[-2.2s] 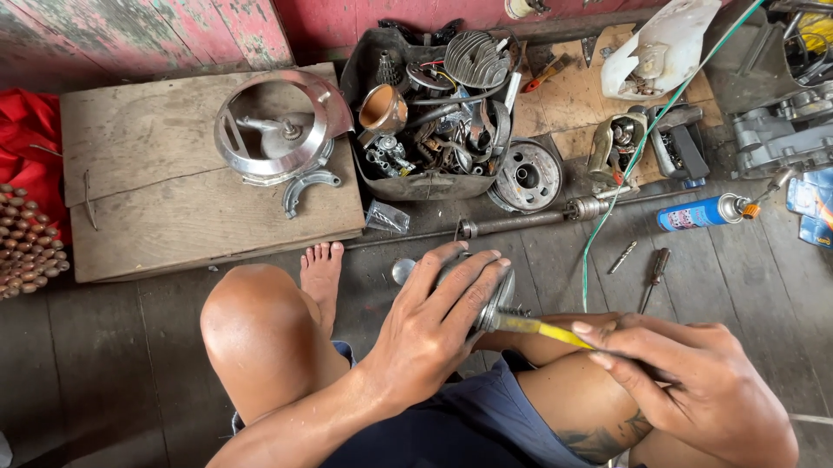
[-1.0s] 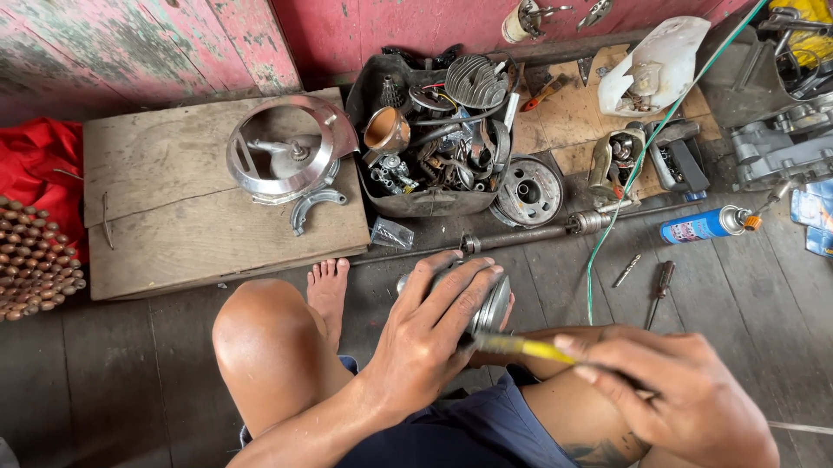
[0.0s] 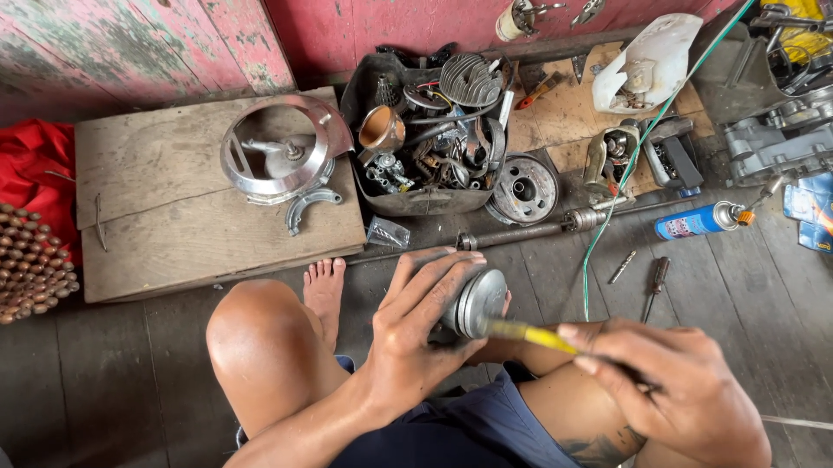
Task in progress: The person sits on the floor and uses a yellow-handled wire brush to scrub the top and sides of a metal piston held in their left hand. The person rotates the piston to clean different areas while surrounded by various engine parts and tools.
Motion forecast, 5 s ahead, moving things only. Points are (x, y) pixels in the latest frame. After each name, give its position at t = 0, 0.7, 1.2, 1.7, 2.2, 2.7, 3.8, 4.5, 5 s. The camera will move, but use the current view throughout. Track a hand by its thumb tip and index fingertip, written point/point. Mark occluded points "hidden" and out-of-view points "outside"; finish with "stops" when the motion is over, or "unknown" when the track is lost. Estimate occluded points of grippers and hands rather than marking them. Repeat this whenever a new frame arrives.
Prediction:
yellow-handled wire brush: (557, 342) (572, 317) (571, 322) (569, 315) (550, 345) (540, 362) (555, 347) (568, 324) (556, 334)
left hand: (492, 317)/(478, 264) (492, 316)/(482, 264) (496, 322)/(484, 268) (502, 332)/(486, 270) (500, 331)/(479, 269) (512, 351)/(483, 269) (502, 330)/(485, 269) (503, 331)/(480, 268) (506, 339)/(481, 265)
right hand: (584, 364)/(573, 345) (592, 340)/(589, 325) (589, 347)/(588, 330) (590, 341)/(591, 325) (574, 368)/(581, 370) (565, 382)/(563, 372) (583, 368)/(570, 340) (592, 347)/(587, 340) (581, 356)/(572, 343)

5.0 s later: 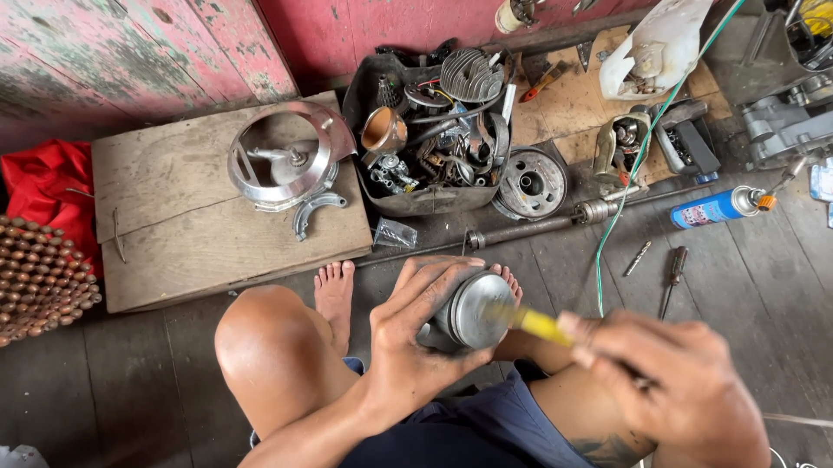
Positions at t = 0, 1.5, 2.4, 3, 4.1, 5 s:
metal piston: (474, 309) (470, 298) (462, 300) stops
yellow-handled wire brush: (557, 331) (568, 307) (564, 339) (568, 328) (569, 320) (570, 329)
left hand: (502, 339)/(473, 265) (502, 336)/(491, 268) (498, 343)/(483, 264) (498, 345)/(487, 268) (494, 335)/(479, 263) (496, 336)/(480, 263)
right hand: (583, 353)/(574, 341) (594, 327)/(596, 322) (579, 358)/(574, 336) (588, 352)/(582, 324) (589, 344)/(586, 331) (589, 352)/(589, 344)

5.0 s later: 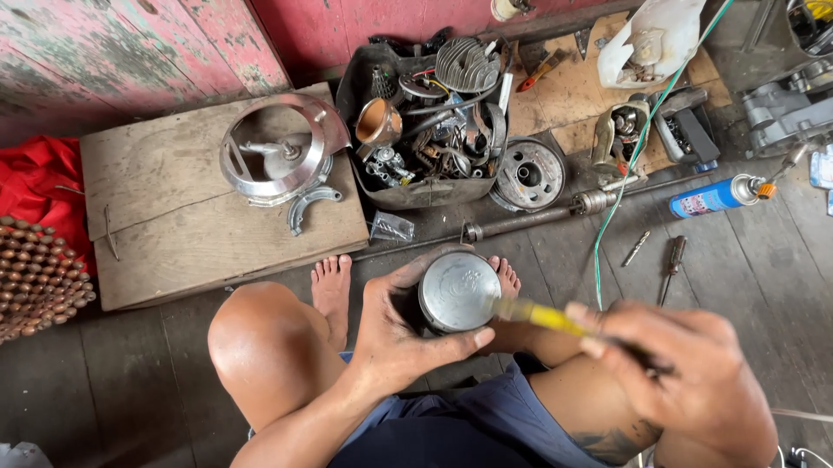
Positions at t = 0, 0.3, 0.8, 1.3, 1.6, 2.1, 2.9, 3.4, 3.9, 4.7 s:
metal piston: (457, 292) (455, 294) (459, 297) (458, 294) (458, 295) (460, 300) (464, 306) (469, 315) (464, 303) (464, 301)
yellow-handled wire brush: (568, 324) (562, 330) (570, 316) (562, 343) (568, 328) (566, 339) (569, 350) (572, 365) (573, 328) (565, 339)
left hand: (491, 333)/(475, 258) (490, 334)/(473, 254) (495, 342)/(476, 257) (490, 336)/(473, 259) (493, 338)/(475, 257) (491, 344)/(476, 259) (488, 354)/(482, 269) (486, 371)/(492, 289) (497, 362)/(483, 261) (503, 344)/(486, 266)
right hand: (587, 347)/(587, 339) (581, 350)/(574, 332) (593, 341)/(589, 328) (580, 358)/(574, 349) (589, 353)/(582, 334) (591, 358)/(588, 345) (606, 362)/(601, 352) (608, 383)/(603, 372) (607, 351)/(593, 328) (599, 357)/(580, 335)

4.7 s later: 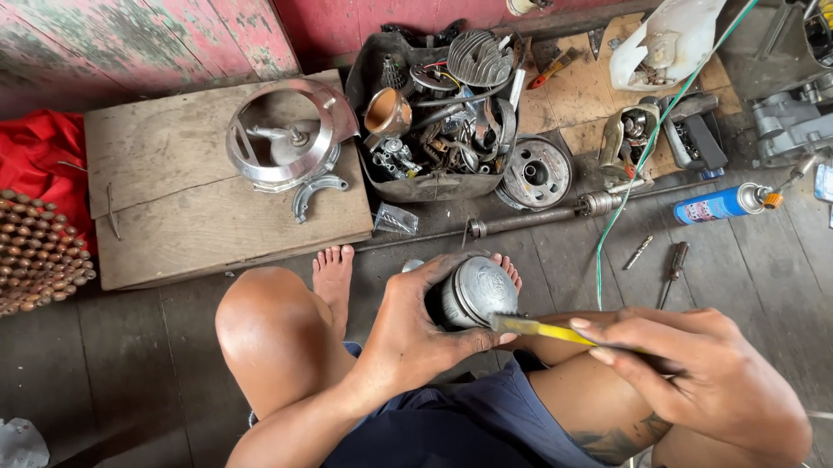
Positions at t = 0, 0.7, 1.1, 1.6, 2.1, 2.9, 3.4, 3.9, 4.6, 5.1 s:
metal piston: (474, 294) (473, 294) (472, 291) (474, 287) (459, 278) (456, 278) (453, 280) (469, 286) (470, 283) (469, 277)
yellow-handled wire brush: (573, 335) (563, 328) (552, 317) (556, 315) (548, 309) (549, 328) (550, 317) (564, 311) (561, 318) (559, 319)
left hand: (511, 338)/(497, 260) (513, 334)/(495, 257) (507, 328)/(483, 249) (508, 321)/(475, 245) (485, 306)/(459, 236) (474, 310)/(448, 232) (485, 309)/(448, 234) (499, 320)/(464, 239) (502, 311)/(465, 237) (499, 309)/(461, 233)
right hand: (606, 355)/(588, 332) (588, 355)/(561, 313) (574, 340)/(558, 319) (579, 340)/(558, 310) (570, 333)/(553, 320) (583, 350)/(550, 314) (582, 340)/(562, 314) (592, 339)/(576, 311) (581, 345)/(555, 310) (585, 349)/(561, 316)

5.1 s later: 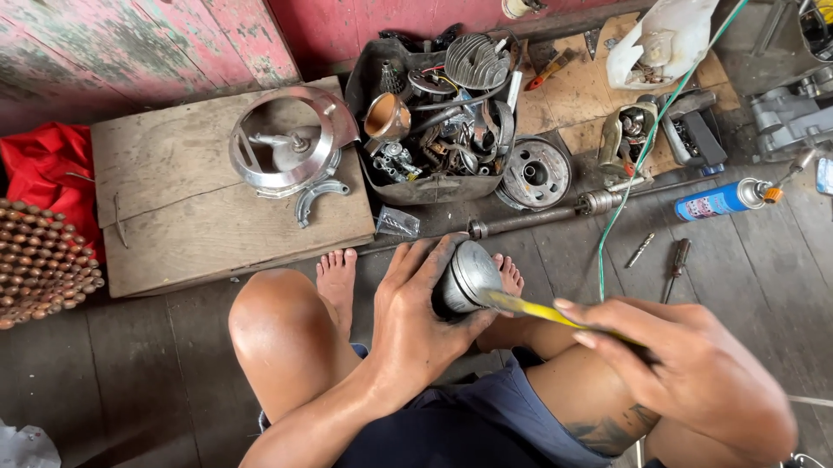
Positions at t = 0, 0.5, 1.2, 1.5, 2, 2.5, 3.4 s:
metal piston: (469, 277) (466, 275) (468, 278) (471, 287) (478, 291) (475, 293) (482, 291)
yellow-handled wire brush: (557, 316) (556, 317) (562, 314) (583, 298) (567, 312) (550, 339) (576, 313)
left hand: (498, 307)/(460, 234) (491, 306)/(458, 234) (493, 311)/(470, 240) (516, 319)/(498, 271) (521, 328)/(503, 263) (525, 334)/(499, 267) (527, 327)/(504, 265)
right hand: (583, 345)/(559, 313) (584, 342)/(563, 314) (588, 343)/(563, 302) (610, 324)/(591, 295) (596, 335)/(576, 306) (583, 354)/(572, 341) (599, 343)/(583, 309)

